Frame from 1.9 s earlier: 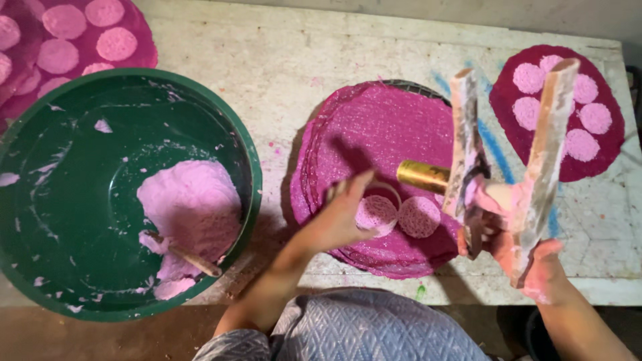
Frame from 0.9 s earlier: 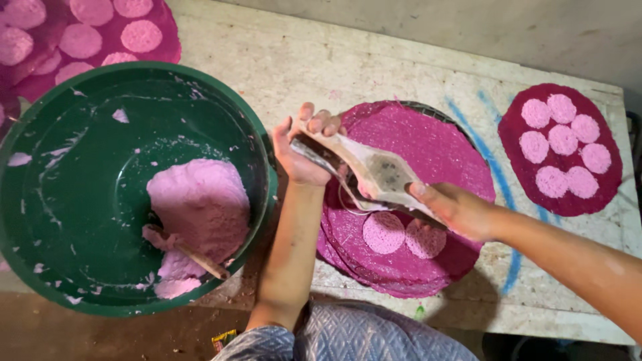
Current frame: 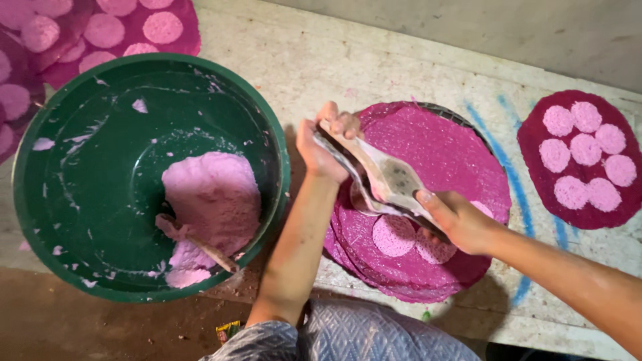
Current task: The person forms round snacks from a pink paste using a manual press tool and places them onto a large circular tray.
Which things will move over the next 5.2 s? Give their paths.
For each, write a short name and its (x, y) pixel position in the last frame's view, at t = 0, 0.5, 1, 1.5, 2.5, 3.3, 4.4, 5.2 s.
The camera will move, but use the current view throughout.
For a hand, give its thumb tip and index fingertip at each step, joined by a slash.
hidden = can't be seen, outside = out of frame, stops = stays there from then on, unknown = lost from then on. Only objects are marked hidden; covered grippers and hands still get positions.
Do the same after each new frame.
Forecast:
wooden press handle with brass barrel: (373, 197) (388, 184) (463, 139) (493, 156) (409, 163) (446, 142) outside (45, 269)
wooden press handle with white plunger: (395, 180) (406, 166) (504, 132) (532, 153) (422, 142) (469, 126) outside outside
thin white ring mold: (369, 195) (369, 195) (371, 194) (387, 158) stops
left hand: (314, 118)/(328, 123) (321, 109)/(337, 114) (370, 218)/(373, 161) (393, 177)/(384, 122) (348, 93)/(354, 107) (419, 101)/(424, 94) outside/(158, 357) (67, 243)/(54, 247)
right hand: (422, 193)/(422, 223) (428, 182)/(431, 209) (532, 184)/(468, 183) (553, 209)/(485, 204) (448, 150)/(464, 182) (499, 140)/(487, 153) outside/(267, 333) (199, 191)/(206, 185)

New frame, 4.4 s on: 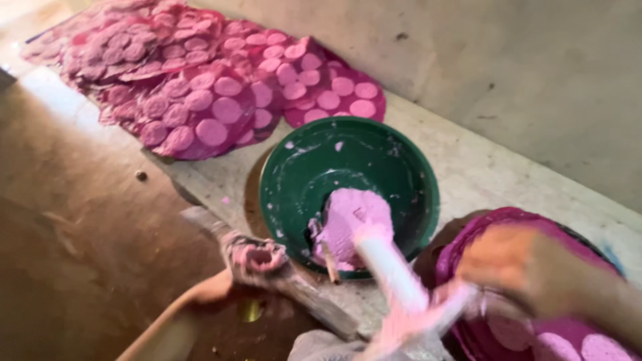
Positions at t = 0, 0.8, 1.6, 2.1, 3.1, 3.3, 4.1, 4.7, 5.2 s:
wooden press handle with brass barrel: (256, 263) (276, 198) (277, 191) (329, 214) (309, 203) (322, 204) (320, 179) (354, 214) (416, 294)
wooden press handle with white plunger: (416, 321) (279, 140) (283, 135) (365, 165) (355, 149) (363, 161) (321, 114) (421, 152) outside
wooden spatula: (329, 261) hidden (364, 242) (400, 200) (374, 206) (363, 210) (375, 212) (378, 242) (378, 242)
left hand: (310, 298)/(325, 288) (295, 189)/(288, 188) (298, 185)/(283, 161) (340, 217)/(338, 191) (333, 209)/(330, 197) (341, 210)/(340, 184) (328, 181)/(320, 156) (361, 234)/(374, 218) (442, 310)/(444, 305)
right hand: (468, 313)/(460, 282) (362, 198)/(366, 196) (374, 246)/(355, 236) (418, 205)/(400, 195) (434, 223)/(413, 206) (378, 223)/(371, 208) (382, 223)/(374, 202) (444, 190)/(446, 131) outside/(538, 348)

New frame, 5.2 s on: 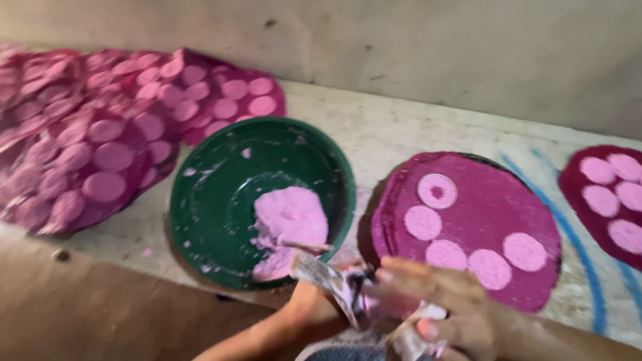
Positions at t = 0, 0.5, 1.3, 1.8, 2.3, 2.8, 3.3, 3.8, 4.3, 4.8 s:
wooden press handle with brass barrel: (346, 291) (459, 243) (485, 165) (472, 171) (504, 156) (607, 192) (597, 229) (498, 228) (473, 215) (471, 204)
wooden press handle with white plunger: (416, 336) (515, 247) (520, 148) (496, 155) (563, 149) outside outside (535, 211) (494, 202) (492, 192)
thin white ring mold: (436, 191) (436, 191) (436, 191) (436, 191) (436, 191) (455, 196) (472, 226) (468, 217) stops
left hand: (371, 297)/(375, 289) (476, 274)/(483, 235) (443, 100)/(462, 88) (428, 107)/(441, 103) (443, 132)/(444, 125) (469, 214)/(449, 164) (471, 247)/(464, 227) (446, 163)/(462, 156) (410, 161)/(425, 159) (417, 144)/(428, 149)
right hand: (430, 331)/(418, 318) (573, 290)/(498, 273) (553, 170)/(530, 190) (520, 177)/(507, 208) (586, 180)/(524, 175) outside/(592, 218) outside/(584, 265) (563, 232)/(538, 261) (525, 213)/(526, 256) (517, 209)/(512, 229)

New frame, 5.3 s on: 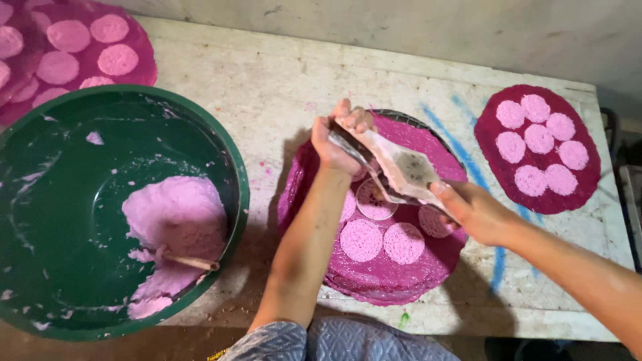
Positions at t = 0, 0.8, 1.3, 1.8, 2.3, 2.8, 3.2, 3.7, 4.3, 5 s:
wooden press handle with brass barrel: (386, 183) (449, 168) (543, 184) (453, 208) (423, 179) (432, 169) (431, 184) (442, 166) (471, 162) (567, 254)
wooden press handle with white plunger: (411, 168) (495, 165) (596, 189) (478, 189) (439, 161) (448, 156) (446, 168) (456, 154) (492, 162) (588, 263)
thin white ring mold: (376, 199) (384, 204) (426, 181) (417, 185) (417, 185) (417, 185) (417, 185) (417, 185) (417, 185) (414, 176)
left hand: (324, 117)/(341, 122) (387, 229)/(377, 173) (423, 207)/(428, 148) (396, 116)/(446, 118) (357, 103)/(377, 120) (375, 97)/(387, 116) (376, 110)/(386, 126) (386, 98)/(399, 112) (407, 169)/(406, 161) (416, 193)/(406, 137)
right hand: (436, 187)/(440, 215) (522, 219)/(478, 204) (605, 256)/(537, 226) (505, 224)/(480, 244) (464, 176)/(468, 208) (472, 171)/(472, 174) (471, 177)/(472, 202) (480, 168)/(477, 182) (510, 183)/(493, 200) (584, 300)/(529, 277)

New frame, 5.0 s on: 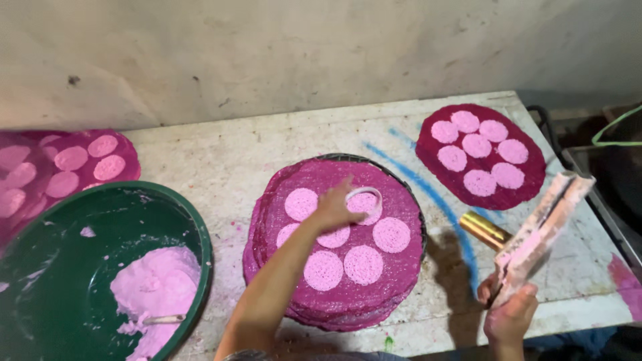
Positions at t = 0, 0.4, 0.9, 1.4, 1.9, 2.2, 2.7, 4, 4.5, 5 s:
wooden press handle with brass barrel: (514, 246) (505, 247) (287, 335) outside outside outside outside outside outside outside
wooden press handle with white plunger: (534, 251) (522, 249) (308, 325) (187, 341) (29, 360) outside outside (45, 287) stops
thin white ring mold: (363, 204) (343, 178) (324, 202) stops
wooden spatula: (162, 320) (162, 320) (162, 320) (162, 320) (159, 316) (157, 314) hidden hidden (59, 341) (80, 330)
left hand: (368, 218)/(350, 172) (340, 198)/(339, 187) (292, 327)/(308, 279) outside outside outside outside (72, 355)/(25, 324) (60, 357)/(39, 325) (60, 358)/(27, 330)
right hand: (537, 288)/(491, 277) (527, 292)/(485, 274) (337, 360)/(348, 315) outside (41, 286)/(9, 310) (120, 327)/(125, 301) (135, 281)/(138, 279) outside/(25, 357) outside/(39, 360) (65, 360)/(65, 349)

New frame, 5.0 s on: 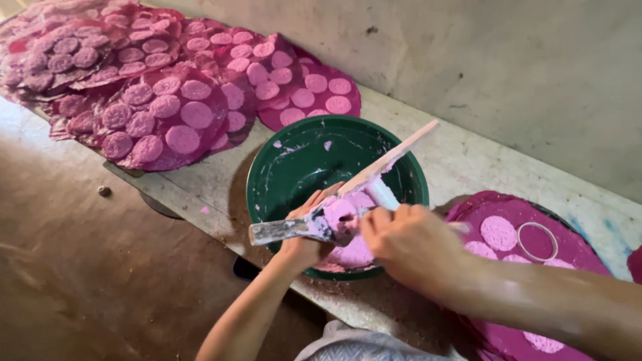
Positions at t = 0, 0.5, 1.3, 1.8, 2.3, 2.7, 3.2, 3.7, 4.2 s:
wooden press handle with brass barrel: (326, 221) (306, 203) (268, 172) (395, 262) (566, 325) (584, 309) outside outside (558, 300)
wooden press handle with white plunger: (371, 173) (317, 138) (274, 113) (529, 241) (638, 335) (640, 355) outside outside (621, 309)
wooden spatula: (361, 219) (356, 230) (362, 230) (362, 241) (362, 253) stops
round tray stacked with magenta mesh mats: (527, 276) (527, 276) (527, 276) (527, 276) (527, 276) (502, 276) (505, 288) (498, 290) (563, 287)
left hand: (350, 230)/(343, 197) (313, 193)/(299, 167) (292, 176)/(279, 161) (417, 293)/(418, 259) (567, 347)/(569, 327) (483, 208)/(465, 188) (438, 251)/(441, 243) (447, 305)/(429, 292) (512, 250)/(512, 226)
right hand: (389, 236)/(390, 228) (366, 235)/(349, 203) (382, 246)/(363, 224) (556, 212)/(475, 199) outside outside outside outside outside/(598, 350)

